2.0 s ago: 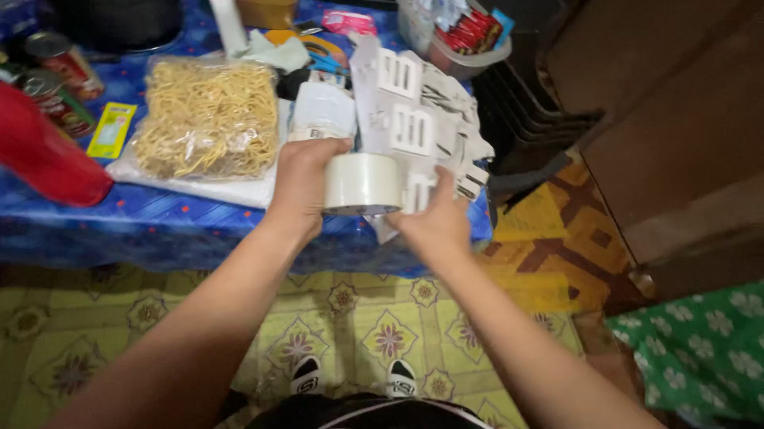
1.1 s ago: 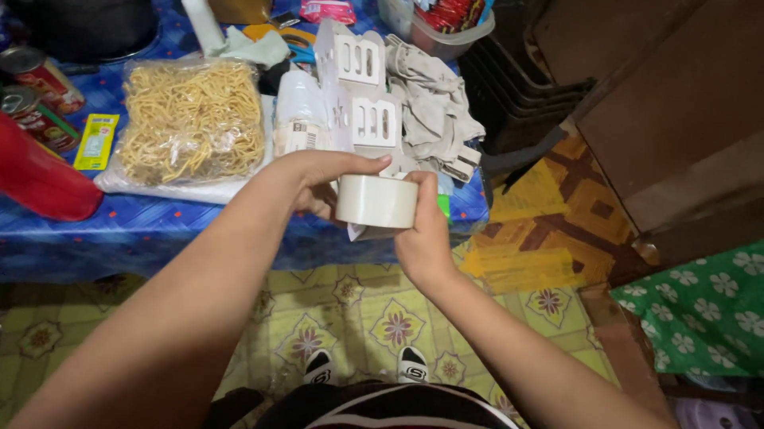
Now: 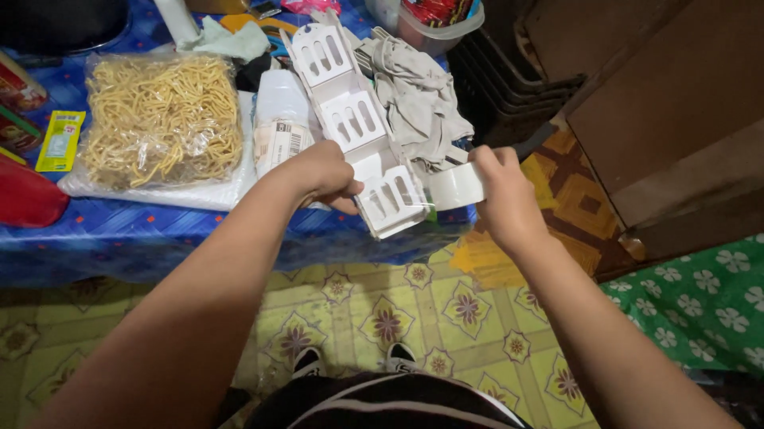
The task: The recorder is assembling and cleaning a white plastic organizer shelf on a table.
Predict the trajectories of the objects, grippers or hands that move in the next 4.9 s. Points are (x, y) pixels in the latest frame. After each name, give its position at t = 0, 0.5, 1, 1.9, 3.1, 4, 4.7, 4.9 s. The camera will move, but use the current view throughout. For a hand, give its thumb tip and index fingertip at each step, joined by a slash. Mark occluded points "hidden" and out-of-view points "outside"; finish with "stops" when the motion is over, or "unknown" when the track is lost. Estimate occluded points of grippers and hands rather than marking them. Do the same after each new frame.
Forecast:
roll of clear packing tape: (456, 187) (458, 161) (451, 170) (427, 195) (400, 195) (429, 201) (453, 197) (450, 206)
white plastic organizer shelf: (352, 125) (353, 124) (362, 123) (350, 125) (335, 127) (367, 127) (370, 137) (368, 136)
left hand: (359, 185)/(353, 182) (353, 178)/(345, 172) (398, 165)/(391, 147) (394, 202)/(389, 203) (307, 209)/(333, 183) (403, 161)/(366, 151) (362, 172)/(344, 174) (355, 176)/(341, 181)
right hand: (480, 194)/(469, 162) (496, 166)/(473, 138) (478, 177)/(466, 145) (410, 200)/(405, 182) (400, 215)/(384, 191) (426, 200)/(406, 175) (419, 205)/(416, 193) (413, 207)/(415, 206)

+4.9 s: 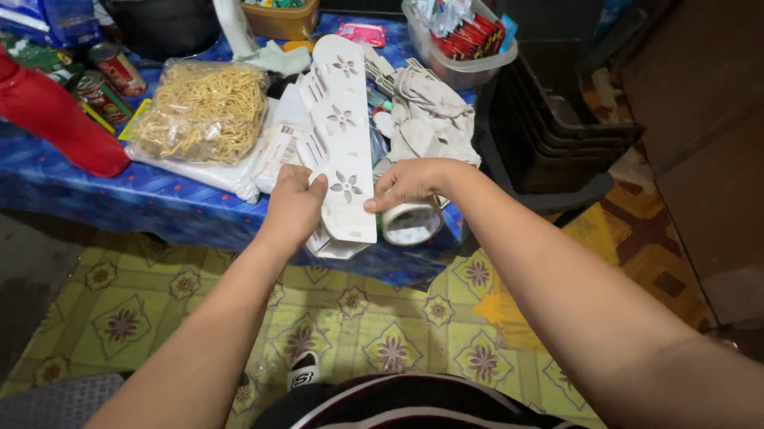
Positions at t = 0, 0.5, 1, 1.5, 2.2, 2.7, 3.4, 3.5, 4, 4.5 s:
roll of clear packing tape: (411, 219) (398, 228) (321, 161) (297, 128) (340, 134) (347, 155) (357, 155) (360, 146) (348, 140) (345, 139)
white plastic organizer shelf: (339, 143) (334, 142) (292, 40) (260, 10) (294, 23) (289, 58) (307, 58) (310, 58) (302, 60) (303, 78)
blue-handled scissors: hidden hidden hidden hidden (416, 116) (413, 145) (426, 185) (440, 177) (309, 194) (261, 168)
left hand: (322, 176)/(314, 180) (344, 205)/(318, 194) (287, 105)/(254, 85) (257, 60)/(230, 43) (298, 73)/(271, 68) (312, 107)/(280, 99) (324, 99)/(289, 92) (322, 98)/(290, 87) (311, 79)/(278, 70) (310, 82)/(281, 68)
right hand: (368, 212)/(381, 214) (367, 220)/(367, 214) (345, 133)/(342, 138) (347, 104)/(352, 98) (463, 68)/(460, 83) (388, 186)/(424, 156) (422, 207)/(451, 195) (427, 209)/(450, 205) (301, 217)/(309, 203) (301, 189)/(282, 209)

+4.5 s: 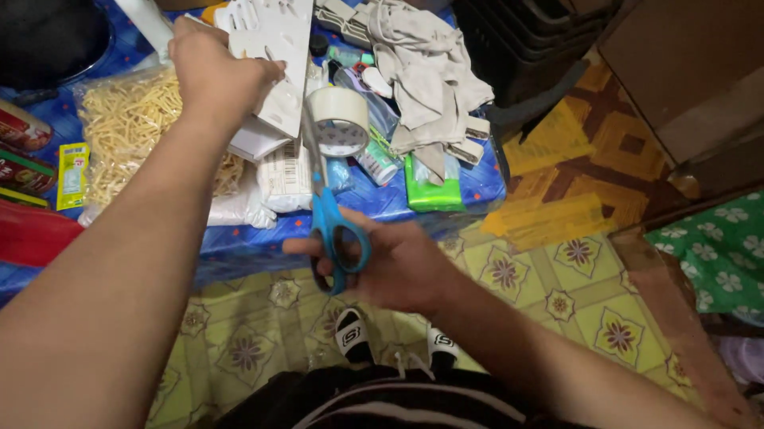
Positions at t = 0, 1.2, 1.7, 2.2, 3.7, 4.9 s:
roll of clear packing tape: (338, 122) (346, 124) (390, 218) hidden hidden (360, 278)
white plastic organizer shelf: (270, 62) (250, 51) (249, 49) (259, 65) hidden hidden
blue-handled scissors: (327, 209) (316, 173) (443, 79) (458, 62) stops
left hand: (281, 65)/(237, 56) (263, 60)/(219, 57) (265, 72)/(220, 71) (270, 82)/(230, 77) (346, 171)/(333, 163) (376, 288)/(342, 290)
right hand: (352, 207)/(337, 237) (299, 184)/(307, 203) (418, 121)/(442, 97) (358, 233)/(350, 195) (427, 283)/(421, 281) (375, 273)/(374, 279)

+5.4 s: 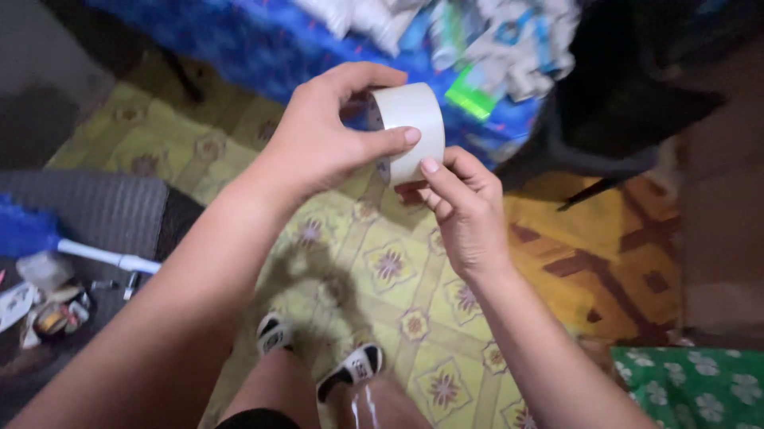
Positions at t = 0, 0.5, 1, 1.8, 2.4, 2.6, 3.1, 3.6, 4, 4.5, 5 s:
roll of clear packing tape: (406, 133) (621, 228) (565, 102) outside outside outside outside outside outside outside outside
left hand: (411, 136)/(401, 83) (571, 322)/(667, 246) (525, 200)/outside (291, 16)/outside outside outside outside outside outside outside outside
right hand: (433, 161)/(420, 164) (679, 160)/(611, 195) (673, 42)/(624, 100) outside outside outside outside outside outside outside outside

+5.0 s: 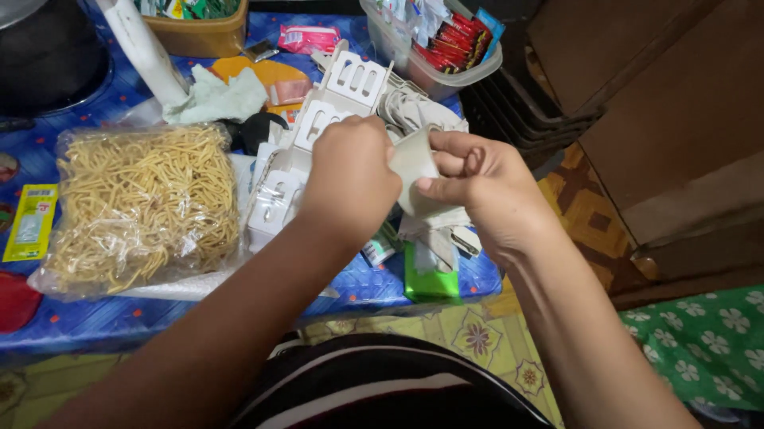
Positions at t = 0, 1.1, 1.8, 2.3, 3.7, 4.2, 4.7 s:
roll of clear packing tape: (418, 174) (434, 167) (447, 140) (457, 142) (407, 97) (423, 97) (420, 92)
left hand: (384, 161)/(383, 153) (408, 157)/(399, 142) (396, 67)/(392, 59) (409, 68)/(399, 63) outside (291, 37)/(274, 44) (282, 41)/(265, 49)
right hand: (419, 191)/(409, 143) (430, 180)/(436, 141) (539, 107)/(530, 102) (540, 90)/(526, 67) (378, 73)/(399, 21) (378, 73)/(407, 79) (378, 74)/(395, 75)

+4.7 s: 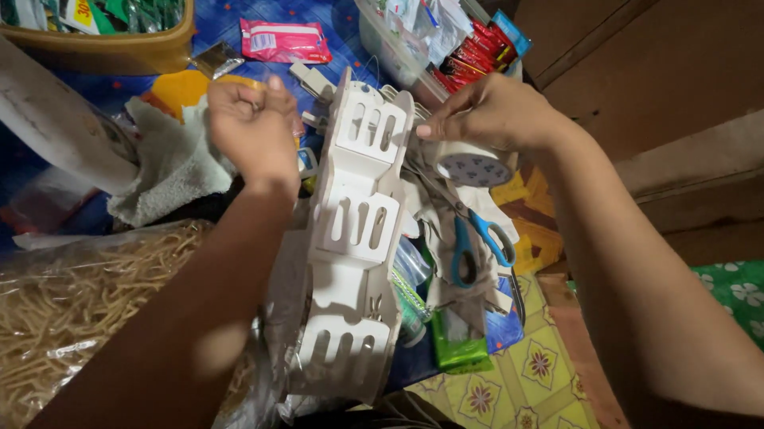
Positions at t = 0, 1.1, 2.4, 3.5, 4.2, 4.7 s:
roll of clear packing tape: (474, 158) (473, 172) (533, 198) (500, 168) (525, 126) (442, 114)
white plastic organizer shelf: (353, 232) (361, 229) (430, 287) (391, 272) (414, 290) (420, 309)
left hand: (277, 78)/(254, 90) (329, 87)/(306, 96) (388, 40)/(421, 63) (444, 92)/(338, 12) (440, 89)/(331, 7) (435, 84)/(346, 33)
right hand: (423, 138)/(434, 128) (436, 146)/(439, 149) (492, 162)/(490, 156) (441, 163)/(445, 130) (491, 153)/(491, 98) (439, 140)/(418, 122)

